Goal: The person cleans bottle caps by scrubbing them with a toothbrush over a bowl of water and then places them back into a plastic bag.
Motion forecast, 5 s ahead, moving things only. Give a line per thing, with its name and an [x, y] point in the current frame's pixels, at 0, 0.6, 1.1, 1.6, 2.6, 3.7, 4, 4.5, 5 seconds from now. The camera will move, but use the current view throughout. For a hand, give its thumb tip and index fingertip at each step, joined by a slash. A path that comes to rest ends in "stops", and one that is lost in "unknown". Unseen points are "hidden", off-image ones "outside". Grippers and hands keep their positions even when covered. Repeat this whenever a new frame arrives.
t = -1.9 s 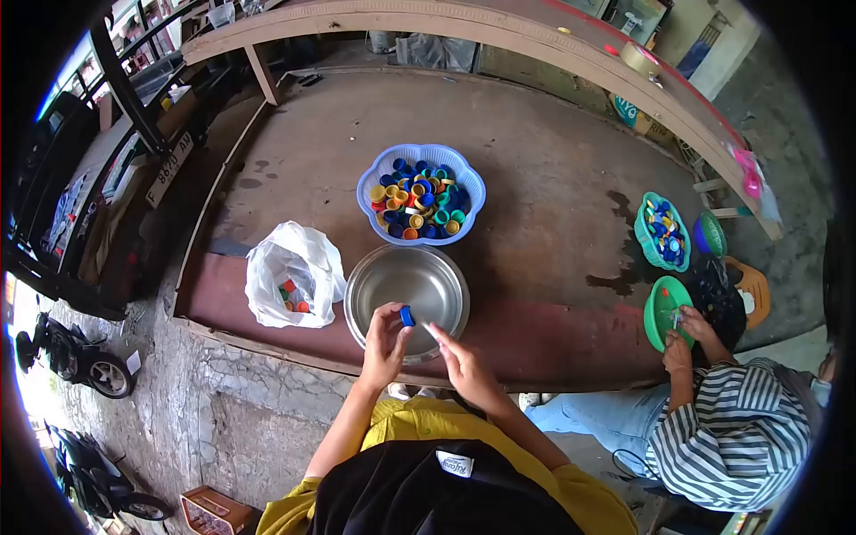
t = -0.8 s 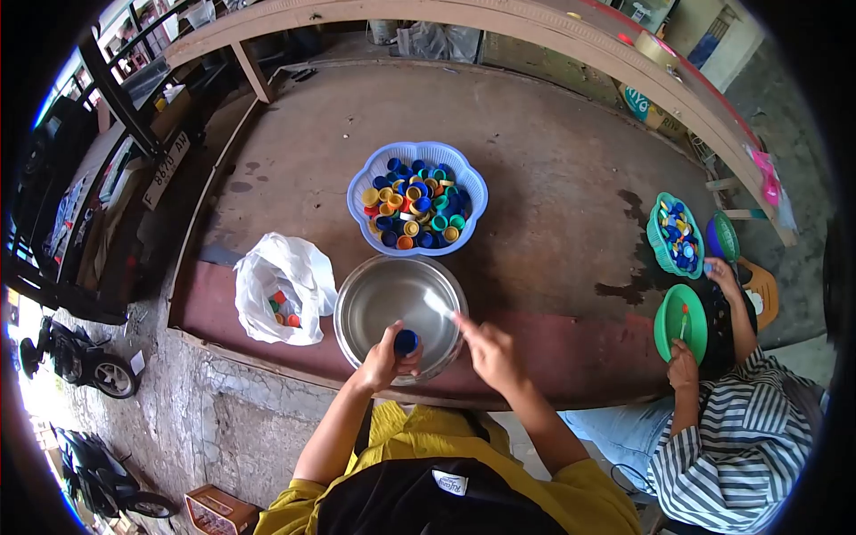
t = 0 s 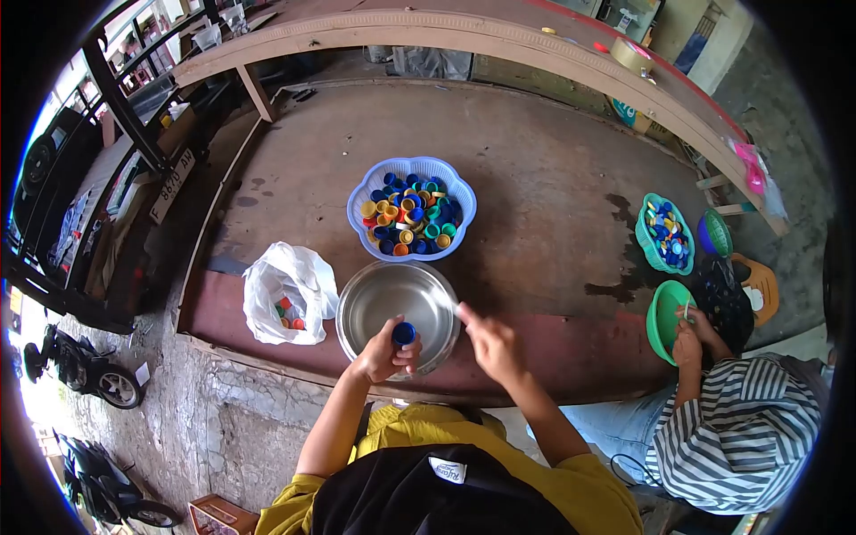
pink and white toothbrush: [457, 309] [420, 338] [422, 337] [425, 334] [432, 362] [416, 353] [419, 340] [399, 333] [399, 334]
blue bottle cap: [404, 333] [401, 324] [397, 334] [397, 330] [396, 316] hidden hidden hidden hidden
left hand: [401, 313]/[402, 349] [392, 306]/[396, 337] [390, 313]/[395, 345] [384, 313]/[398, 342] [381, 307]/[396, 320] [268, 364]/[259, 359] [285, 308]/[282, 299] stops
right hand: [470, 329]/[459, 305] [445, 353]/[425, 338] [448, 353]/[430, 331] [438, 357]/[430, 331] [444, 382]/[439, 360] [428, 373]/[424, 350] [424, 358]/[424, 336] [399, 354]/[405, 334] [396, 354]/[404, 335]

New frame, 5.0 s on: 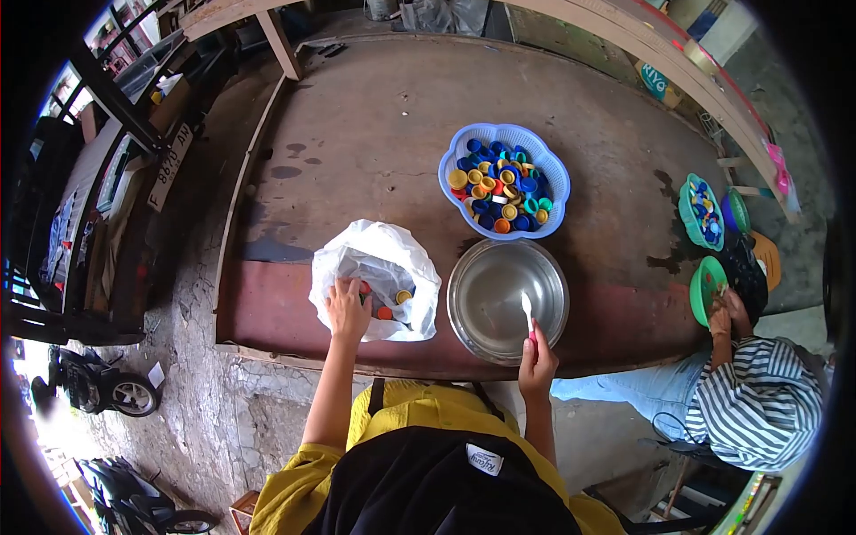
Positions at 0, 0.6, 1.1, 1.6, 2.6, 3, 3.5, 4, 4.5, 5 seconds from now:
pink and white toothbrush: [530, 321] [546, 320] [563, 330] [567, 311] [570, 308] [585, 306] [583, 316] [584, 317] [585, 328] [566, 331]
black bottle cap: hidden hidden hidden [491, 318] [555, 326] [529, 311] [523, 309] [528, 309] [550, 293] [530, 304]
yellow bottle cap: [403, 296] [403, 296] [396, 294] [477, 322] [507, 257] stops
left hand: [369, 301]/[360, 289] [406, 304]/[403, 292] [403, 299]/[398, 285] [491, 338]/[480, 307] [557, 343]/[561, 316] [524, 323]/[535, 294] [517, 320]/[531, 289] [525, 320]/[533, 298] [548, 308]/[555, 284] [527, 317]/[537, 288]
right hand: [529, 342]/[534, 321] [548, 339]/[551, 320] [565, 349]/[568, 330] [553, 333]/[554, 314] [555, 330]/[555, 318] [572, 325]/[577, 311] [572, 337]/[576, 322] [572, 335]/[577, 323] [572, 346]/[577, 333] [570, 348]/[570, 333]

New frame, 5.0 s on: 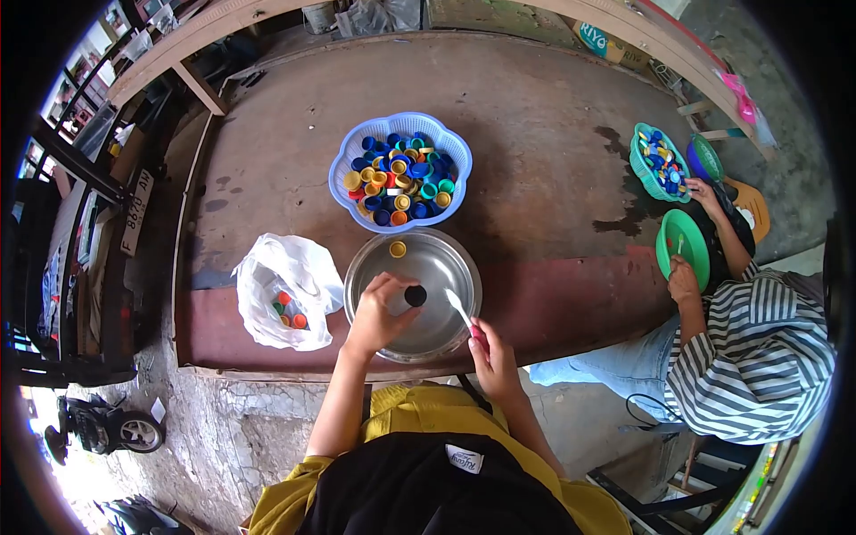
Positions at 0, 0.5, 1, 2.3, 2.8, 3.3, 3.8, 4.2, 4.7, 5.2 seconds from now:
pink and white toothbrush: [467, 320] [462, 316] [429, 323] [434, 334] [439, 319] [456, 315] [452, 319] [454, 317] stops
left hand: [416, 309]/[417, 277] [421, 325]/[387, 264] [414, 323]/[374, 263] [416, 323]/[355, 263] [410, 316]/[373, 264] [414, 320]/[382, 265] [411, 313]/[389, 271] [413, 317]/[390, 273] [416, 324]/[385, 268] [413, 319]/[373, 262]
right hand: [474, 338]/[475, 320] [466, 331]/[462, 303] [447, 344]/[434, 318] [455, 353]/[442, 330] [454, 341]/[447, 315] [464, 332]/[460, 304] [458, 340]/[453, 313] [458, 329]/[452, 303] [464, 332]/[460, 304] [465, 331]/[456, 303]

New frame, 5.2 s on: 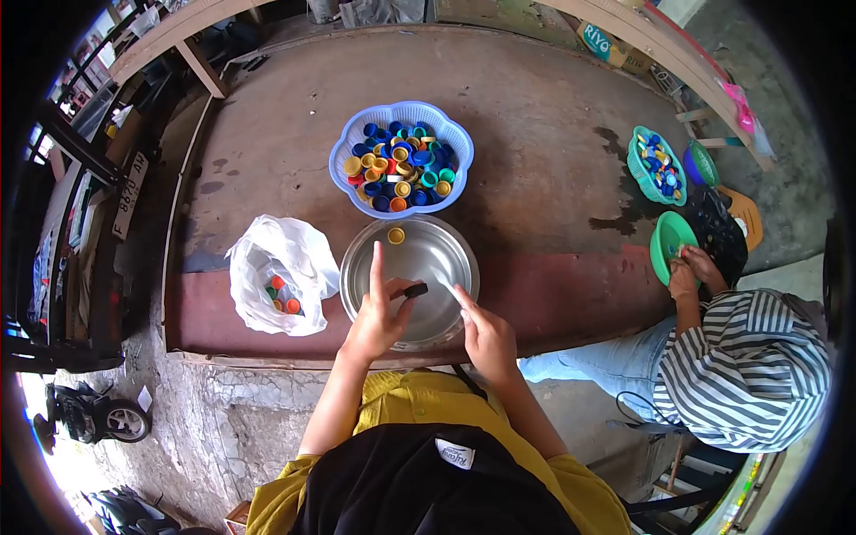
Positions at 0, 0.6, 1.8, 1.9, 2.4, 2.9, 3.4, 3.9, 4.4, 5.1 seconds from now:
pink and white toothbrush: [459, 298] [460, 283] [458, 291] [438, 297] stops
left hand: [412, 303]/[375, 243] [412, 294]/[356, 233] [412, 302]/[365, 233] [411, 301]/[362, 232] [411, 300]/[358, 234] [410, 303]/[364, 232] [409, 303]/[367, 233] [407, 302]/[366, 232] [404, 297]/[364, 228] [400, 301]/[396, 268]
right hand: [464, 318]/[457, 289] [465, 302]/[456, 272] [466, 308]/[453, 281] [463, 317]/[448, 293] [457, 322]/[441, 297] [461, 313]/[451, 287] [456, 319]/[444, 291] [454, 321]/[439, 297] stops

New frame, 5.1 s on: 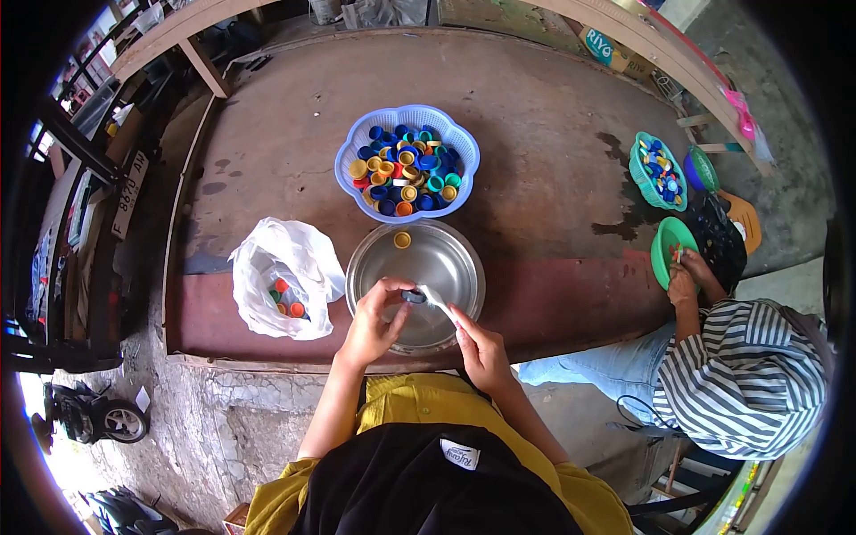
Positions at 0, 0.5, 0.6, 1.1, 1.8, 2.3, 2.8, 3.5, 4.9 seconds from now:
pink and white toothbrush: [444, 308] [433, 320] [460, 314] [458, 303] [430, 305] [468, 279] [471, 279] [472, 291] [517, 259]
black bottle cap: [415, 297] [408, 299] [409, 304] [405, 308] [406, 294] [407, 290] [409, 295] [443, 325] [481, 301]
left hand: [408, 307]/[406, 275] [416, 316]/[407, 287] [411, 313]/[404, 289] [401, 313]/[404, 302] [388, 281]/[410, 300] [386, 279]/[418, 299] [391, 293]/[411, 285] [407, 320]/[454, 301] [363, 353]/[373, 363]
right hand: [459, 332]/[452, 306] [450, 343]/[445, 316] [463, 340]/[465, 308] [459, 331]/[464, 303] [439, 334]/[440, 304] [467, 297]/[467, 266] [475, 299]/[475, 270] [441, 352]/[441, 303] [471, 329]/[473, 286]

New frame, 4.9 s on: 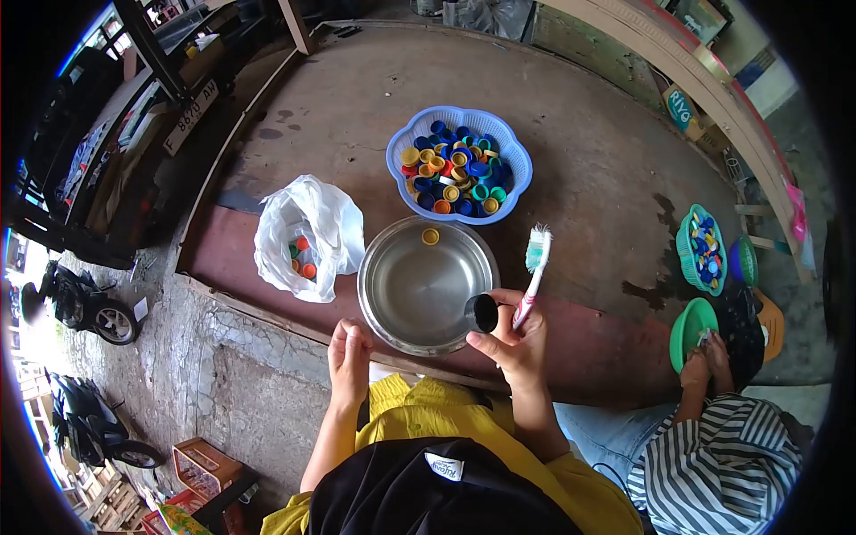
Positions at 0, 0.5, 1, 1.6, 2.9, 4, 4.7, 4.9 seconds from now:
pink and white toothbrush: [532, 281] [518, 193] [513, 281] [520, 312] [502, 312] stops
black bottle cap: [483, 313] [492, 211] hidden hidden hidden hidden hidden hidden
yellow bottle cap: [429, 237] [429, 237] [429, 237] hidden [437, 261] hidden hidden [449, 271]
left hand: [352, 328]/[359, 341] [308, 333]/[323, 340] [293, 266]/[302, 274] [430, 255]/[432, 238] [438, 276]/[436, 251] [439, 290]/[435, 294] [450, 287]/[450, 281] [455, 286]/[452, 255]
right hand: [463, 337]/[480, 295] [478, 222]/[493, 205] [491, 305]/[509, 275] [504, 329]/[515, 308] [486, 330]/[493, 315] stops

